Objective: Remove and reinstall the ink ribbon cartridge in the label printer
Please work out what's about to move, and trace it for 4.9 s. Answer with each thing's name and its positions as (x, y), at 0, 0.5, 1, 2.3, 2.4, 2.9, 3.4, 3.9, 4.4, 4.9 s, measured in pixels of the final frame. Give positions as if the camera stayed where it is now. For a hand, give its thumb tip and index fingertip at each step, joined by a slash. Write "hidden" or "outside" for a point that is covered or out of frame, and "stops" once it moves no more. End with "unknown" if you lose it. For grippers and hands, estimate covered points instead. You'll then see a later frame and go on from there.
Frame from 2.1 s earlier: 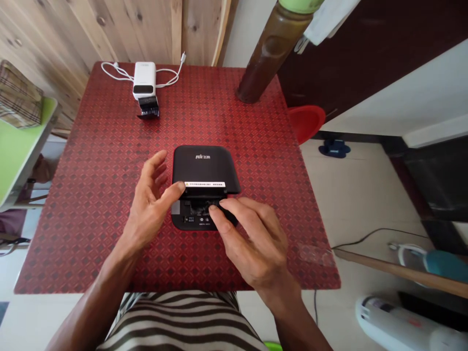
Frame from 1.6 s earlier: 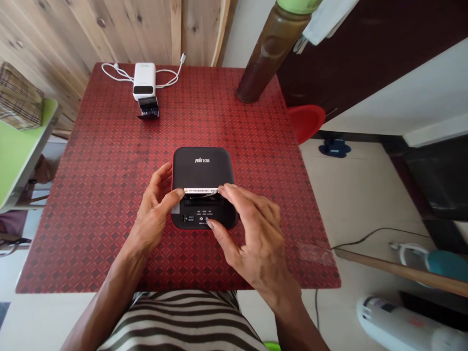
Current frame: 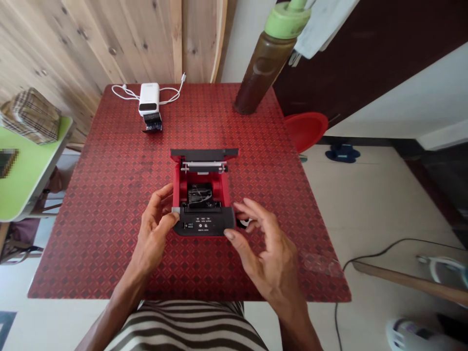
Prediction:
thin black ribbon roll with white core: (200, 194) (193, 189) (193, 187) (235, 185) stops
thick black ribbon roll with white core: (244, 222) (244, 222) (244, 222) (244, 222) (244, 222) (246, 219) (280, 236) (195, 199) (199, 195) (199, 186)
left hand: (179, 211)/(177, 186) (175, 210)/(175, 189) (176, 209)/(176, 189) (174, 209)/(174, 187) (174, 209)/(173, 187) (173, 209)/(173, 188) (176, 209)/(175, 189) (172, 212)/(173, 191) (181, 206)/(181, 208) (182, 210)/(181, 214)
right hand: (230, 225)/(241, 199) (200, 186)/(193, 188) (201, 186)/(192, 188) (230, 194)/(230, 183) (237, 195)/(235, 183) (236, 223)/(240, 214) (259, 242)/(246, 218) (197, 209)/(192, 195) (191, 210)/(195, 196) (199, 197)/(196, 186)

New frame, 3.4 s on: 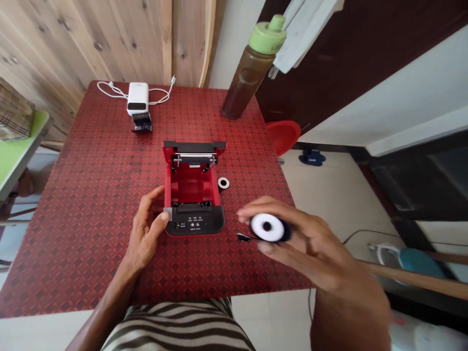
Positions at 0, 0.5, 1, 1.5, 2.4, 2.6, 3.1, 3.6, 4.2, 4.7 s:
thick black ribbon roll with white core: (268, 228) (188, 198) (192, 194) (192, 185) (186, 189) stops
left hand: (168, 209)/(166, 189) (165, 212)/(164, 190) (173, 205)/(173, 208) (174, 210)/(173, 213) (159, 203)/(162, 199) (160, 204)/(163, 199) (158, 204)/(161, 200) stops
right hand: (248, 236)/(236, 214) (189, 208)/(184, 194) (183, 209)/(187, 196) (192, 196)/(188, 185) (197, 190)/(187, 187) (193, 187)/(188, 190) (187, 194)/(182, 198) (181, 204)/(183, 216) (189, 197)/(173, 209) (191, 194)/(187, 208)

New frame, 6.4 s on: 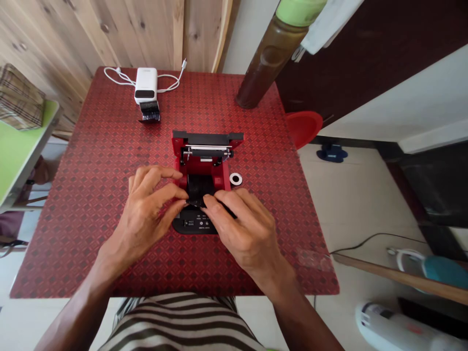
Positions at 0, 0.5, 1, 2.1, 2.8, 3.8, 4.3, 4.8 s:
black and red printer lid: (208, 143) (208, 143) (208, 166) (206, 145) stops
thick black ribbon roll with white core: (200, 185) (200, 186) (199, 199) hidden hidden (199, 189) (194, 185) (193, 184)
left hand: (182, 196)/(186, 200) (163, 142)/(161, 141) (178, 170)/(169, 147) (177, 197)/(174, 176) (174, 206)/(172, 181) (177, 206)/(174, 180) (161, 206)/(170, 182) (159, 203)/(171, 184)
right hand: (207, 202)/(202, 198) (218, 209)/(203, 208) (217, 217)/(207, 212) (212, 234)/(238, 193) (208, 235)/(244, 197) (205, 237)/(241, 198) (205, 186)/(193, 182) (197, 182)/(190, 184)

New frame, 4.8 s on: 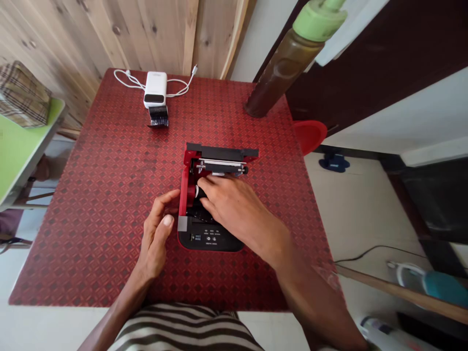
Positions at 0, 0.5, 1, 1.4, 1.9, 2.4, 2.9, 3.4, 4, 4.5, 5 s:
thin black ribbon roll with white core: (246, 192) (246, 192) (246, 192) (246, 192) (257, 190) (286, 241) (204, 197) (203, 195) (202, 193) (207, 198) (208, 200)
thick black ribbon roll with white core: (201, 193) (290, 209) (244, 225) stops
left hand: (168, 213)/(180, 193) (170, 212)/(177, 191) (171, 211)/(177, 191) (171, 210)/(178, 191) (172, 210)/(177, 192) (175, 212)/(178, 193) (178, 213)/(182, 194) (180, 212)/(182, 193) (180, 212)/(182, 193) (179, 212)/(180, 194) (154, 131)/(172, 137)
right hand: (206, 191)/(198, 193) (267, 214)/(276, 198) (240, 229)/(236, 216) (261, 228)/(254, 209) (244, 192)/(247, 187) (261, 248)/(257, 226) (208, 200)/(202, 197) (214, 194)/(207, 197) (211, 192)/(202, 191) (208, 214)/(205, 225) (226, 222)/(212, 225)

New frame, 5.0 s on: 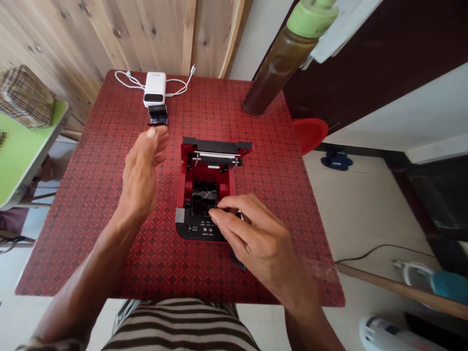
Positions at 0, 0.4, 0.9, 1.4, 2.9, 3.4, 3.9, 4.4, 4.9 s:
black and red printer lid: (216, 151) (217, 167) (209, 180) (209, 180) (215, 150) stops
thin black ribbon roll with white core: (205, 192) (205, 200) hidden hidden (205, 192) (198, 189) (199, 188) (205, 190) (290, 171)
left hand: (151, 125)/(170, 132) (191, 160)/(185, 142) (192, 192)/(187, 172) (193, 194)/(187, 173) (180, 210)/(179, 185) (159, 198)/(178, 187) (162, 197)/(178, 188) (163, 196)/(178, 187) (165, 198)/(178, 187)
right hand: (221, 213)/(208, 215) (225, 223)/(211, 221) (219, 222)/(214, 206) (215, 223)/(221, 195) (249, 223)/(252, 202) (200, 191)/(195, 192) (203, 190)/(194, 190) (208, 191)/(202, 191) (283, 168)/(292, 163)

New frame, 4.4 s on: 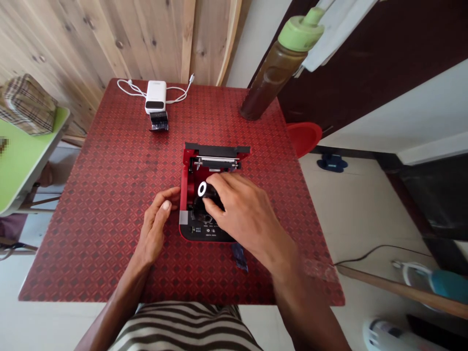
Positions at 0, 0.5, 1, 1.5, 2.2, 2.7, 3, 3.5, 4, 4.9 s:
thin black ribbon roll with white core: (208, 192) (288, 174) (240, 188) (240, 188) (240, 188) hidden hidden hidden hidden hidden
thick black ribbon roll with white core: (243, 220) (243, 220) (243, 220) (243, 220) (268, 217) (225, 198) (209, 199) (223, 205) (216, 203) (202, 195)
left hand: (168, 199)/(181, 190) (170, 201)/(180, 190) (172, 201)/(181, 191) (172, 202)/(179, 191) (178, 203)/(182, 192) (179, 204)/(183, 195) (179, 205)/(184, 195) (185, 224)/(186, 199) (195, 217)/(196, 226) (193, 216)/(196, 222)
right hand: (210, 193)/(204, 194) (281, 171)/(289, 166) (230, 190)/(236, 186) (252, 212)/(248, 206) (260, 223)/(259, 212) (209, 218)/(219, 194) (213, 203)/(203, 198) (217, 221)/(218, 199) (210, 212)/(214, 197) (211, 195)/(199, 197)

